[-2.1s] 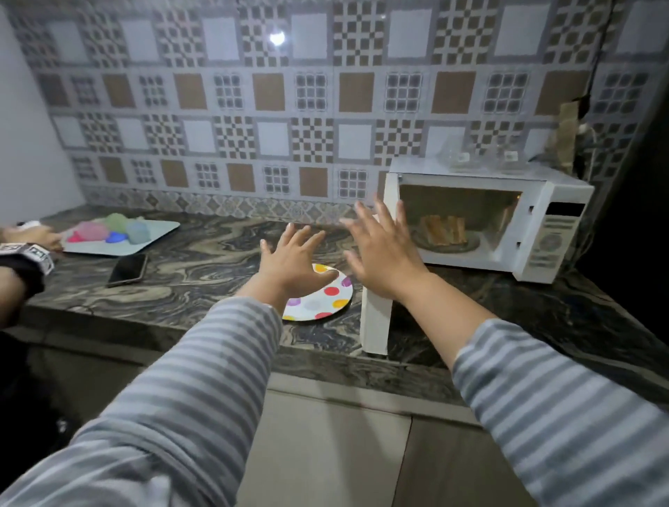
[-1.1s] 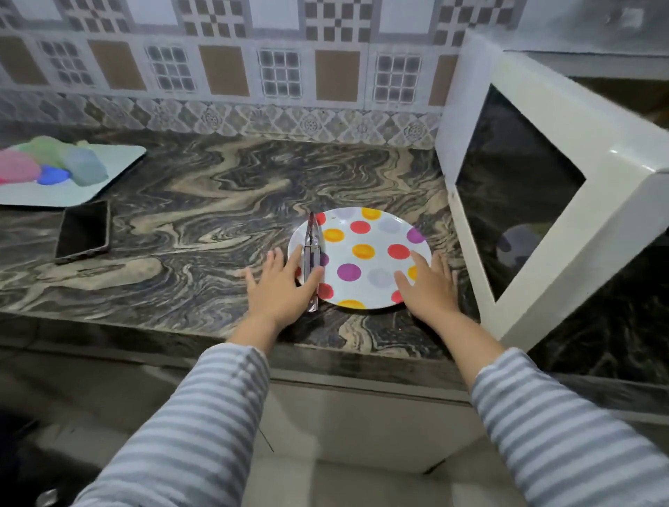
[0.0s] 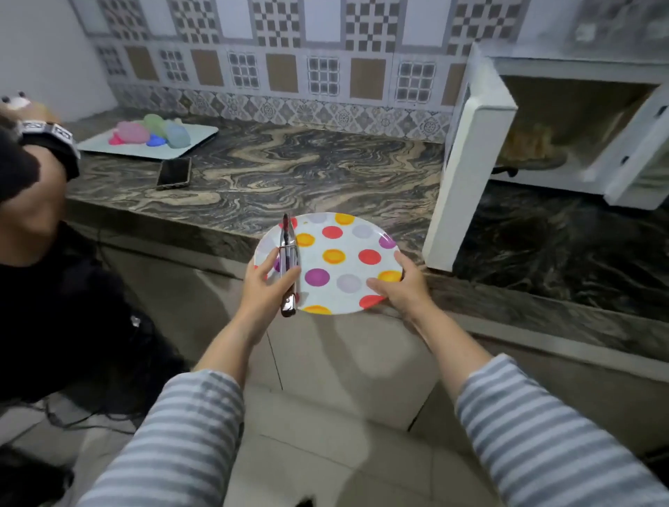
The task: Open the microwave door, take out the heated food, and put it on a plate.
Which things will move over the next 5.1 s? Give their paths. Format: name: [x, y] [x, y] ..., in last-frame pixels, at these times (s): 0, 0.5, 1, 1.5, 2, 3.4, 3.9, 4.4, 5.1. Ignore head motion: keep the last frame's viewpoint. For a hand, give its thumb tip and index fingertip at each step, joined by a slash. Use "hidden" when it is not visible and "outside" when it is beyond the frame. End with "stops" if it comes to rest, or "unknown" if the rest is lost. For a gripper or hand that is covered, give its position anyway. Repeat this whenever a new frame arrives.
polka-dot plate: [329, 263] [377, 376] [560, 382] [656, 284] [590, 227] [569, 232] stops
metal tongs: [289, 264] [329, 399] [525, 392] [633, 280] [566, 217] [556, 216] [575, 228] [573, 228] [564, 217]
left hand: [300, 266]/[282, 249] [342, 401]/[317, 359] [536, 394]/[495, 344] [664, 288]/[587, 271] [581, 221]/[526, 208] [517, 225]/[531, 199] [542, 227]/[547, 218] [541, 227]/[542, 218] [549, 224]/[522, 196]
right hand: [368, 285]/[395, 255] [436, 423]/[466, 369] [643, 451]/outside outside [640, 245]/[668, 224] [545, 239]/[549, 231] [585, 236]/[577, 221] [589, 236]/[582, 226] [580, 232]/[575, 213]

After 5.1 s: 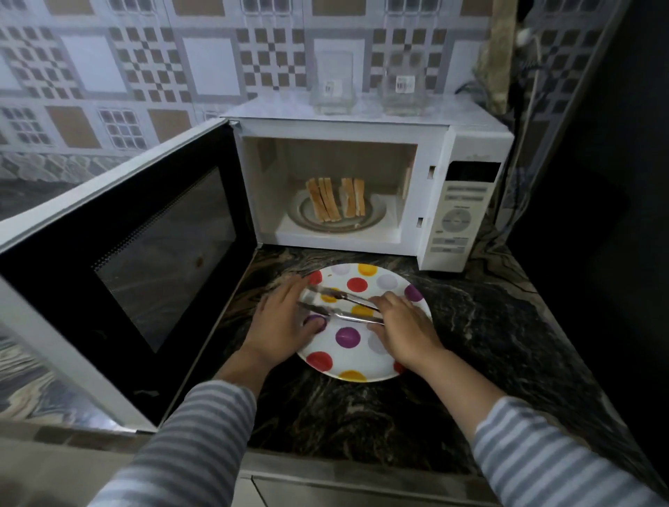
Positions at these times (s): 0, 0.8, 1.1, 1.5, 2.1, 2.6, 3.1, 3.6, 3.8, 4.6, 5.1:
metal tongs: [345, 305] [332, 206] [328, 204] [328, 210] [355, 320] [357, 329] [373, 252] [360, 215] [355, 206] [360, 221] [396, 305]
toasted sandwich half: [323, 199] [323, 199] [322, 193] [327, 197] [346, 299] [340, 309] stops
toasted sandwich half: [353, 197] [353, 197] [353, 197] [353, 197] [353, 197] [353, 197] [353, 197] [353, 197] [354, 196] [357, 208] [383, 285]
left hand: [325, 319]/[306, 278] [308, 318]/[291, 283] [309, 318]/[291, 280] [308, 321]/[292, 285] [311, 332]/[293, 292] [310, 334]/[293, 292] [312, 331]/[292, 291] [310, 327]/[292, 286] [312, 325]/[292, 284] [311, 327]/[293, 286] [311, 332]/[294, 291]
right hand: [368, 320]/[367, 294] [338, 218]/[345, 221] [333, 212]/[336, 217] [347, 221]/[352, 229] [364, 336]/[384, 319] [363, 355]/[389, 327] [375, 274]/[405, 265] [356, 223]/[374, 238] [350, 213]/[367, 224] [366, 230]/[378, 238] [400, 322]/[410, 310]

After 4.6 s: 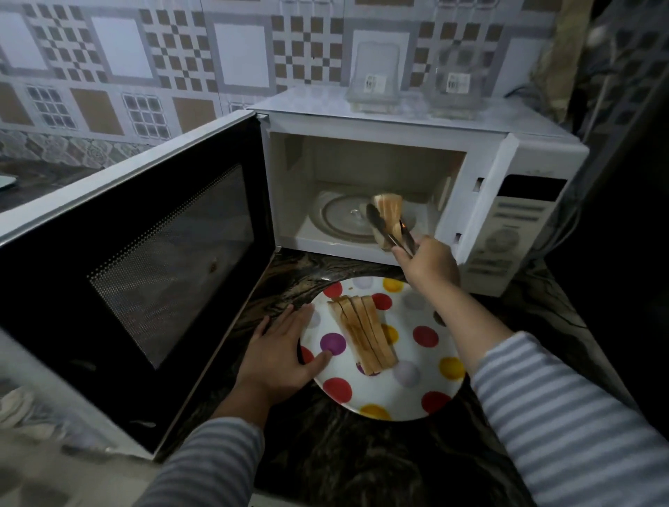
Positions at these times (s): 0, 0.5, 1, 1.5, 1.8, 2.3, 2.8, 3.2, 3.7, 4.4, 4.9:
metal tongs: [391, 232] [427, 334] [443, 352] [423, 331] [368, 393] [380, 405] [378, 390] [365, 378] [374, 382] [375, 382] [357, 368]
toasted sandwich half: [388, 217] [414, 308] [412, 323] stops
left hand: [330, 350]/[312, 298] [329, 355]/[312, 305] [329, 356]/[311, 304] [365, 355]/[338, 263] [350, 410]/[345, 348] [339, 405]/[337, 379] [348, 394]/[345, 360] [321, 381]/[317, 358] [335, 381]/[337, 361] [346, 382]/[349, 359] [329, 361]/[332, 336]
right hand: [397, 244]/[410, 253] [432, 354]/[443, 340] [446, 380]/[460, 364] [442, 371]/[449, 337] [383, 421]/[380, 384] [402, 446]/[408, 374] [410, 413]/[399, 359] [407, 410]/[409, 370] [403, 408]/[398, 378] [392, 405]/[389, 359] [371, 384]/[377, 359]

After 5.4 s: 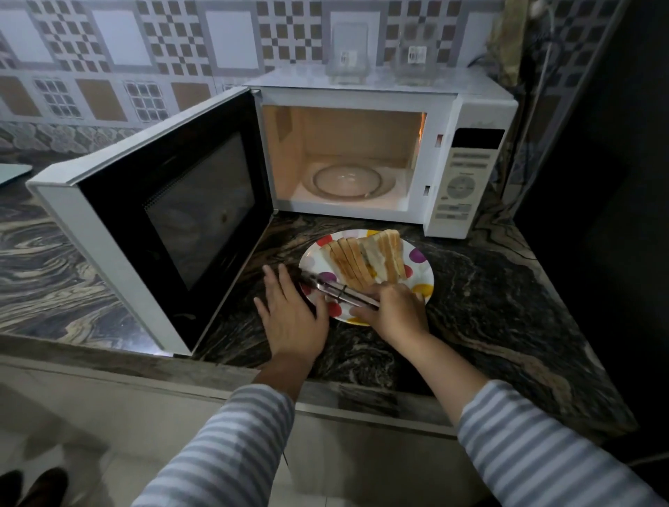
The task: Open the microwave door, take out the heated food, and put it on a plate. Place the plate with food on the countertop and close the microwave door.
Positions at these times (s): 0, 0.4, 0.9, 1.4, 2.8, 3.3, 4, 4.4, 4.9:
polka-dot plate: [366, 276] [366, 276] [370, 272] [364, 288] outside outside [123, 263] [146, 242] [165, 259]
metal tongs: [341, 293] [350, 298] [340, 293] [322, 299] outside outside [28, 268] [57, 241] [89, 258]
toasted sandwich half: [349, 262] [349, 262] [349, 262] [342, 266] outside outside [40, 238] [62, 214] [79, 228]
toasted sandwich half: [386, 255] [386, 255] [386, 255] [388, 269] outside outside [85, 242] [105, 219] [122, 233]
left hand: [319, 292]/[278, 267] [339, 294]/[299, 274] [340, 271]/[303, 256] [329, 286]/[311, 252] outside outside [36, 253]/[37, 226] [59, 224]/[72, 209] [88, 242]/[97, 232]
right hand: [349, 301]/[358, 288] [417, 264]/[421, 253] [415, 272]/[424, 258] [409, 305]/[418, 269] outside/[133, 499] outside/[42, 388] [129, 277]/[164, 237] [144, 252]/[183, 217] [152, 256]/[187, 233]

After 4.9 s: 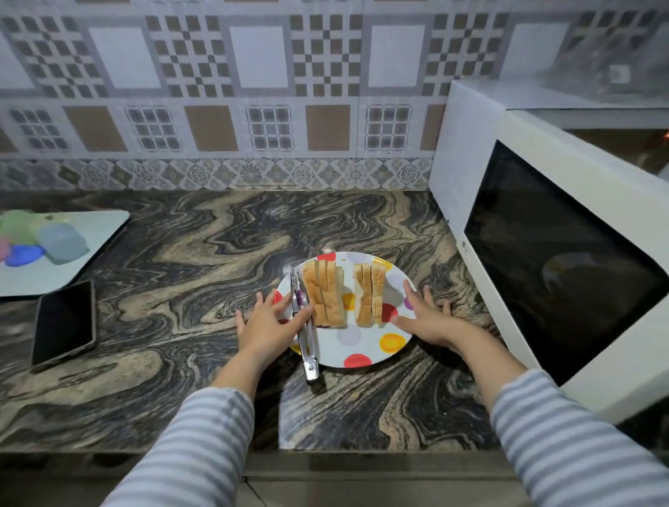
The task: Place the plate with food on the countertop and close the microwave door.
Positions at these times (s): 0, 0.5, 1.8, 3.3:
polka-dot plate: [347, 309] [343, 291] stops
white microwave door with dark window: [559, 256] [559, 256] [617, 253] [615, 184]
left hand: [311, 306]/[291, 290] [308, 304]/[286, 286] outside outside
right hand: [388, 314]/[404, 279] [393, 312]/[406, 283] outside outside

